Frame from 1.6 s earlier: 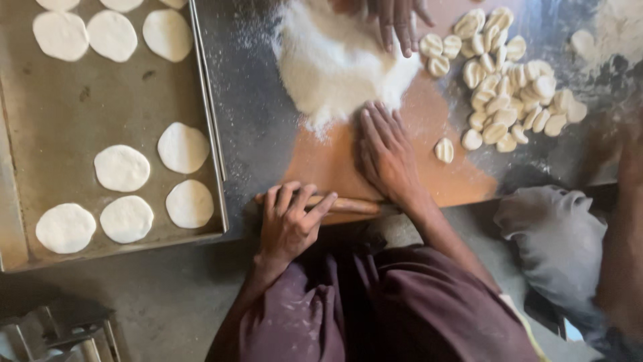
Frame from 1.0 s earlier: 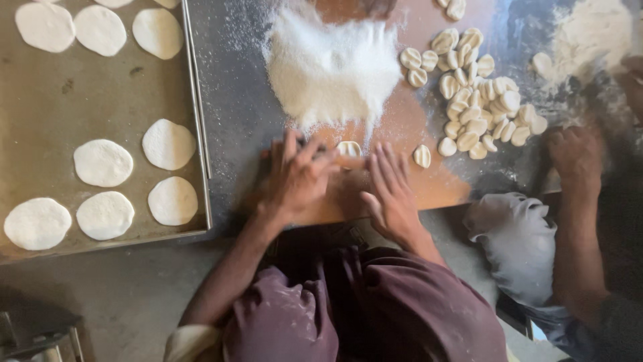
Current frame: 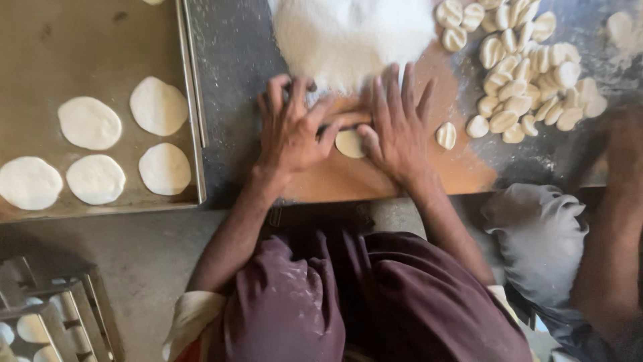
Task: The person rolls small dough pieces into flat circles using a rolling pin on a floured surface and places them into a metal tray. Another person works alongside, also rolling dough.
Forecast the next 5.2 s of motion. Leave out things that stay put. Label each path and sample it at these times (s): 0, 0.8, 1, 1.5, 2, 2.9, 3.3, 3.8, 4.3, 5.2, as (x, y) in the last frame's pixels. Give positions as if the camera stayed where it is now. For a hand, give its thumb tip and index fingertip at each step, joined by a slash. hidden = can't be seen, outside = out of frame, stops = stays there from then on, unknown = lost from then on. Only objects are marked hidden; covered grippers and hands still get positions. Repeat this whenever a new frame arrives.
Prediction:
wooden rolling pin: (340, 119) (329, 191) (309, 195) (310, 201) (356, 126) (346, 179) (361, 95) (352, 148) (363, 134) (349, 172)
dough piece: (351, 142) (338, 149) (264, 74) (31, 90) stops
dough piece: hidden hidden hidden hidden hidden (379, 101) (368, 112) (371, 124) (381, 121) (372, 141)
left hand: (341, 133)/(332, 112) (295, 182)/(297, 175) (285, 193)/(285, 182) (296, 199)/(295, 183) (341, 140)/(354, 127) (333, 178)/(346, 169) (361, 100)/(359, 87) (345, 153)/(350, 132) (358, 145)/(356, 125) (326, 163)/(324, 155)
right hand: (364, 148)/(385, 100) (336, 152)/(324, 136) (239, 88)/(219, 88) (252, 162)/(227, 157) (493, 129)/(500, 105) (383, 148)/(380, 107) (383, 115)/(409, 70) (382, 144)/(389, 101) (417, 113)/(418, 86) (387, 141)/(364, 133)

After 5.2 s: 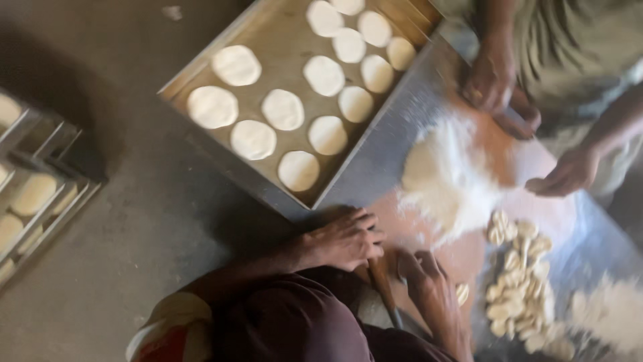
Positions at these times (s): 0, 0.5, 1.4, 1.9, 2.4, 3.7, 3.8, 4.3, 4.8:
wooden rolling pin: (378, 277) (379, 243) (401, 238) (401, 238) (401, 238) (407, 228) (399, 236) (403, 244) (376, 288)
metal tray of dough circles: (301, 88) (301, 88) (301, 107) (192, 203) outside hidden hidden hidden hidden
dough piece: (236, 65) (236, 65) (244, 87) (117, 173) hidden hidden hidden hidden hidden
dough piece: (406, 265) (366, 196) (281, 47) (190, 128) outside hidden hidden hidden hidden
dough piece: hidden hidden hidden hidden hidden hidden hidden (515, 288) (440, 262)
left hand: (364, 259)/(368, 253) (369, 251)/(374, 239) (282, 184)/(245, 164) (143, 307)/(118, 273) outside (387, 238)/(405, 219) (385, 235)/(395, 224) (394, 245)/(410, 242) (368, 283)/(388, 290)
right hand: (416, 272)/(404, 256) (425, 159)/(413, 150) (309, 246)/(305, 215) (295, 254)/(301, 219) (335, 275)/(328, 262) (440, 331)/(444, 321) (471, 333)/(475, 324) (498, 285)/(508, 282) (422, 267)/(437, 245)

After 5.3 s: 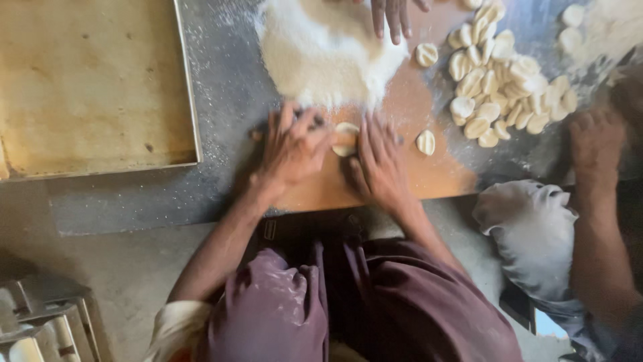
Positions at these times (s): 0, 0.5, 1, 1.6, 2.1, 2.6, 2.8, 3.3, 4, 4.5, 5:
wooden rolling pin: (327, 138) (325, 165) (333, 191) (327, 175) (324, 174) (313, 200) (315, 200) (316, 196) (337, 198) (319, 186) (322, 151)
dough piece: (345, 139) (347, 163) (328, 151) (338, 159) (342, 175) (325, 169) (267, 146) (151, 148) stops
left hand: (332, 145)/(331, 136) (326, 179)/(324, 154) (325, 191)/(331, 179) (327, 184)/(316, 167) (320, 190)/(314, 165) (298, 200)/(304, 185) (304, 211)/(306, 189) (310, 208)/(310, 191) (325, 198)/(341, 191) (318, 186)/(320, 174) (328, 161)/(321, 139)
right hand: (356, 153)/(368, 115) (365, 172)/(364, 153) (342, 166)/(330, 130) (366, 175)/(354, 145) (373, 185)/(364, 163) (332, 164)/(329, 155) (272, 141)/(269, 134) (283, 156)/(276, 151) (339, 132)/(330, 116) (374, 155)/(360, 127) (358, 172)/(358, 142)

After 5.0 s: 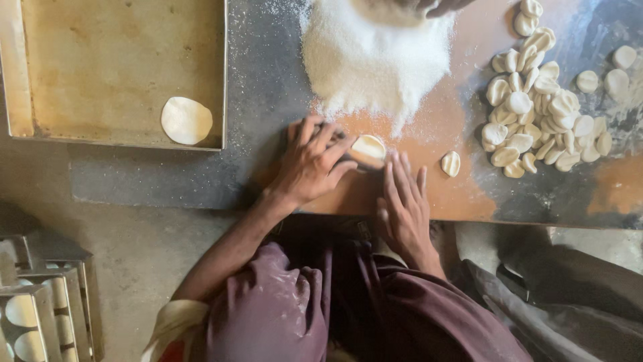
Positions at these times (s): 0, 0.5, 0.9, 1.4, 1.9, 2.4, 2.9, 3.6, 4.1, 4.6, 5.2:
wooden rolling pin: (352, 154) (351, 167) (344, 187) (327, 200) (342, 173) (358, 147) (354, 193) (378, 125) (367, 171) (386, 133) (334, 195)
dough piece: (368, 150) (364, 163) (363, 168) (149, 72) (141, 112) stops
dough piece: hidden hidden hidden hidden hidden (490, 120) (370, 94) (380, 142) (382, 150) (392, 147) (321, 102)
left hand: (355, 166)/(353, 142) (349, 174)/(339, 162) (337, 200)/(334, 178) (314, 207)/(320, 184) (321, 207)/(336, 184) (341, 147)/(360, 141) (330, 192)/(357, 181) (376, 131)/(374, 119) (354, 179)/(362, 157) (382, 140)/(377, 125) (324, 201)/(331, 188)
right hand: (383, 183)/(390, 153) (382, 175)/(389, 147) (384, 191)/(391, 161) (163, 108)/(159, 97) (204, 140)/(174, 122) (522, 110)/(534, 91) (385, 132)/(379, 110) (398, 148)/(422, 112) (405, 167)/(410, 140) (441, 107)/(447, 79) (307, 105)/(297, 83)

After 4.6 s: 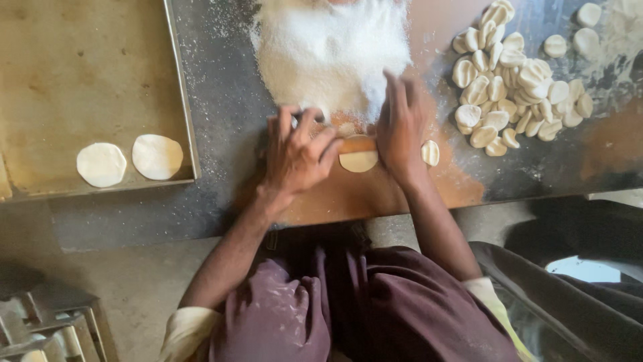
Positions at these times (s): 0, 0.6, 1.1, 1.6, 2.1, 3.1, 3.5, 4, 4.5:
wooden rolling pin: (344, 145) (306, 213) (285, 227) (310, 180) (333, 136) (337, 186) (343, 140) (345, 194) (353, 177)
dough piece: (358, 155) (273, 128) (57, 172) stops
dough piece: hidden hidden hidden hidden (485, 110) (360, 151) (364, 150) (366, 165) (363, 163)
left hand: (342, 151)/(334, 139) (298, 221)/(301, 207) (284, 231)/(283, 221) (314, 211)/(325, 196) (331, 145)/(343, 132) (333, 185)/(347, 175) (357, 148)/(352, 130) (346, 202)/(345, 186) (351, 189)/(341, 165)
right hand: (389, 111)/(387, 84) (253, 137)/(239, 119) (71, 172)/(33, 173) (319, 175)/(301, 157) (494, 105)/(501, 82) (390, 170)/(377, 143) (374, 171)/(395, 131) (395, 169)/(395, 144) (395, 183)/(387, 163)

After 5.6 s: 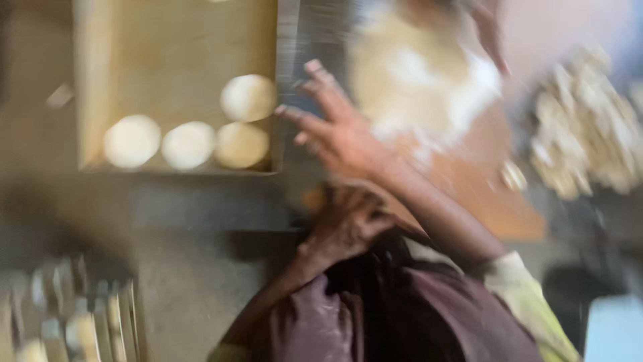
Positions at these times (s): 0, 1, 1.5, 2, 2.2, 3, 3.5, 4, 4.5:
wooden rolling pin: (372, 213) (390, 203) (395, 197) (403, 155) (400, 178) (399, 175) (390, 218) (377, 220) hidden
dough piece: hidden hidden (440, 157) (431, 158) (436, 164) (430, 167) (329, 128) (181, 90) (227, 96)
left hand: (383, 225)/(389, 212) (374, 204)/(402, 194) (386, 199)/(406, 194) (405, 167)/(412, 146) (388, 188)/(401, 168) (404, 188)/(400, 167) (384, 226)/(388, 208) (378, 233)/(380, 213) (377, 214)/(377, 199)
right hand: (298, 144)/(285, 118) (458, 144)/(449, 131) (459, 194)/(446, 152) (444, 193)/(453, 161) (450, 176)/(448, 155) (447, 191)/(453, 165) (331, 122)/(331, 115) (221, 130)/(205, 97) (280, 152)/(263, 119)

